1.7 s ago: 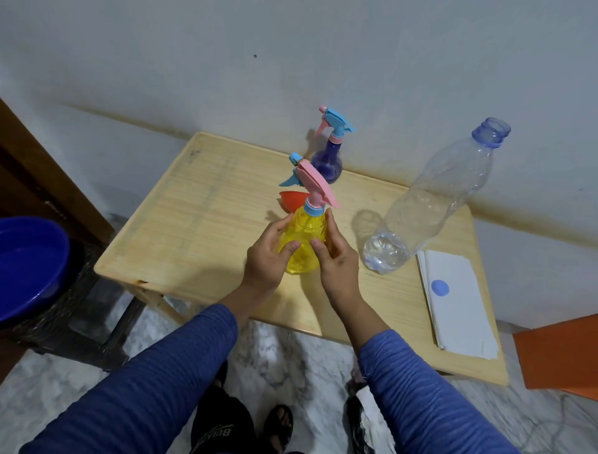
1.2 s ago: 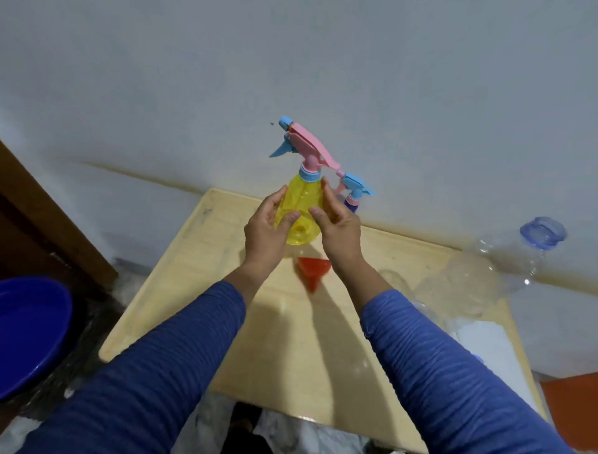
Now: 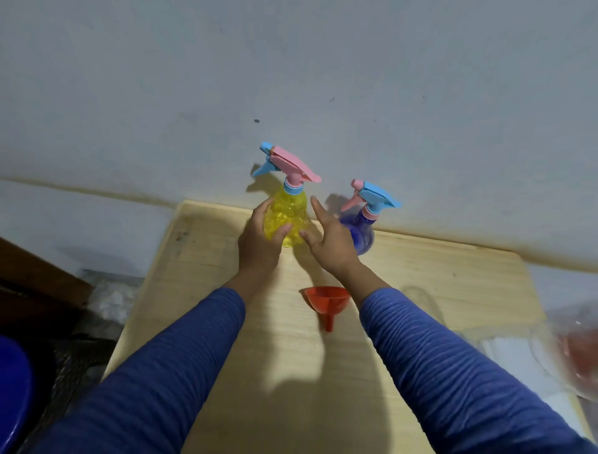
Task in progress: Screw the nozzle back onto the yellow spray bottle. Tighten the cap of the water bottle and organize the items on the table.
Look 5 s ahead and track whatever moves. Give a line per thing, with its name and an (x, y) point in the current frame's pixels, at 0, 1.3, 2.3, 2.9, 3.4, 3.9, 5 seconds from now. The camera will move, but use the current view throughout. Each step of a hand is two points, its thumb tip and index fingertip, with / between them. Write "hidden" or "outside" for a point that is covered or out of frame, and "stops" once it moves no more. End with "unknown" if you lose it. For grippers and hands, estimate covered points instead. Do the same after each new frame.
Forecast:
clear plastic water bottle: (533, 356) (533, 356) (565, 359) (550, 348) (560, 353) (553, 352) (557, 358)
blue bottle cap: hidden hidden (526, 402) (535, 360) outside outside outside
left hand: (290, 222)/(271, 199) (489, 415)/(470, 332) (591, 401)/(571, 353) (569, 389)/(574, 355) (576, 391)/(596, 368) (566, 389)/(585, 363) (572, 392)/(588, 362)
right hand: (302, 230)/(313, 196) (554, 444)/outside (541, 424)/(530, 383) (553, 377)/(541, 356) outside outside outside

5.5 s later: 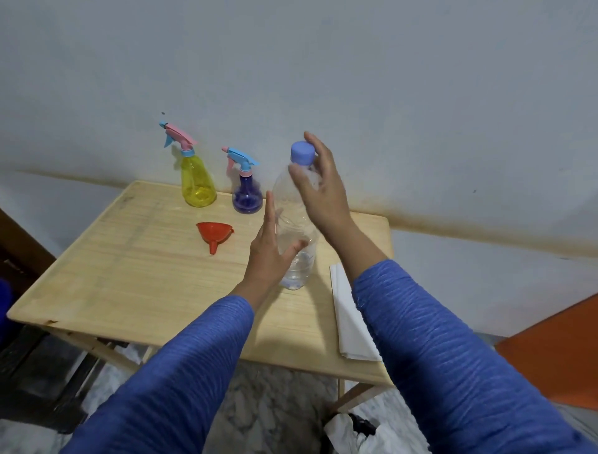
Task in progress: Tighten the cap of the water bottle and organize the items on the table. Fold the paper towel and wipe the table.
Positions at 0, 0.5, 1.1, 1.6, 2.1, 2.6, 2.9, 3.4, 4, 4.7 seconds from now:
clear plastic water bottle: (296, 218) (297, 213) (281, 209) (263, 200) (298, 172) (326, 148) (329, 148) (329, 153) (327, 157) (327, 157)
blue bottle cap: (303, 153) (301, 153) (285, 149) (264, 136) (307, 110) (337, 95) stops
red funnel: (215, 234) (215, 234) (215, 234) (224, 231) (269, 222) (290, 211) (293, 215) (290, 215) (285, 203) (285, 203)
left hand: (306, 240)/(268, 190) (289, 251)/(266, 194) (230, 240)/(224, 207) (196, 241)/(214, 222) (250, 221)/(249, 199) (293, 211)/(283, 196) (296, 219)/(283, 201) (288, 221)/(280, 207) (284, 216)/(284, 196) (337, 318)/(356, 302)
right hand: (292, 167)/(304, 139) (280, 226)/(324, 185) (267, 220)/(311, 192) (254, 208)/(296, 180) (287, 178)/(330, 149) (316, 158)/(353, 128) (316, 159)/(355, 129) (314, 182)/(353, 154) (325, 233)/(342, 231) (344, 338)/(345, 343)

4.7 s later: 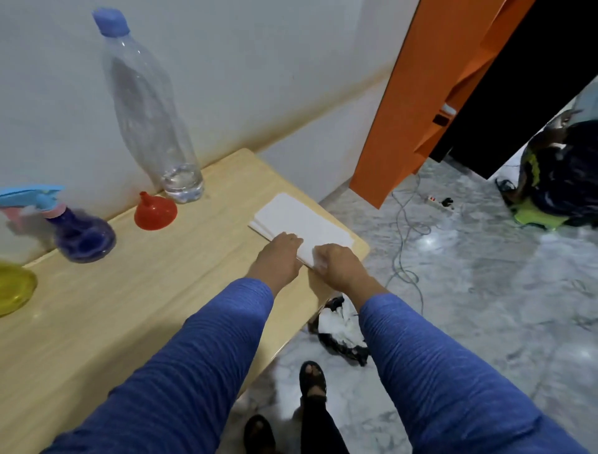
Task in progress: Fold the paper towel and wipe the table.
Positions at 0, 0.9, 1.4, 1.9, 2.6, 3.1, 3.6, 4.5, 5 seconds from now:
white paper towel: (301, 227) (305, 227) (298, 216) (272, 208) (160, 231) (166, 257) (145, 259) outside outside
left hand: (301, 256)/(301, 231) (295, 239)/(298, 238) (297, 223)/(300, 222) (240, 187)/(247, 188) (150, 259)/(150, 261) (171, 266)/(131, 256) (140, 270)/(111, 259) outside outside
right hand: (319, 263)/(322, 266) (327, 247)/(322, 247) (317, 231)/(314, 228) (290, 192)/(285, 188) (196, 235)/(192, 233) (177, 261)/(176, 230) (156, 264)/(157, 238) outside outside

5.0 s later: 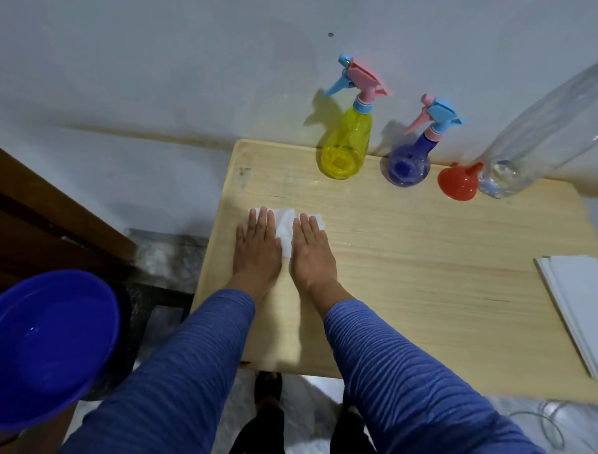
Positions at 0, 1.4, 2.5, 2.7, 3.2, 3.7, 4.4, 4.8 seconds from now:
white paper towel: (286, 227) (491, 287) (281, 329) (322, 336) (483, 343) (532, 356) (584, 427) outside
left hand: (275, 236)/(266, 208) (479, 303)/(461, 282) (270, 342)/(260, 306) (313, 350)/(302, 314) (477, 367)/(454, 334) (524, 373)/(512, 332) (575, 426)/(563, 410) outside
right hand: (294, 241)/(299, 216) (497, 304)/(506, 280) (307, 346)/(297, 308) (345, 356)/(337, 317) (496, 366)/(497, 332) (538, 386)/(545, 349) outside outside

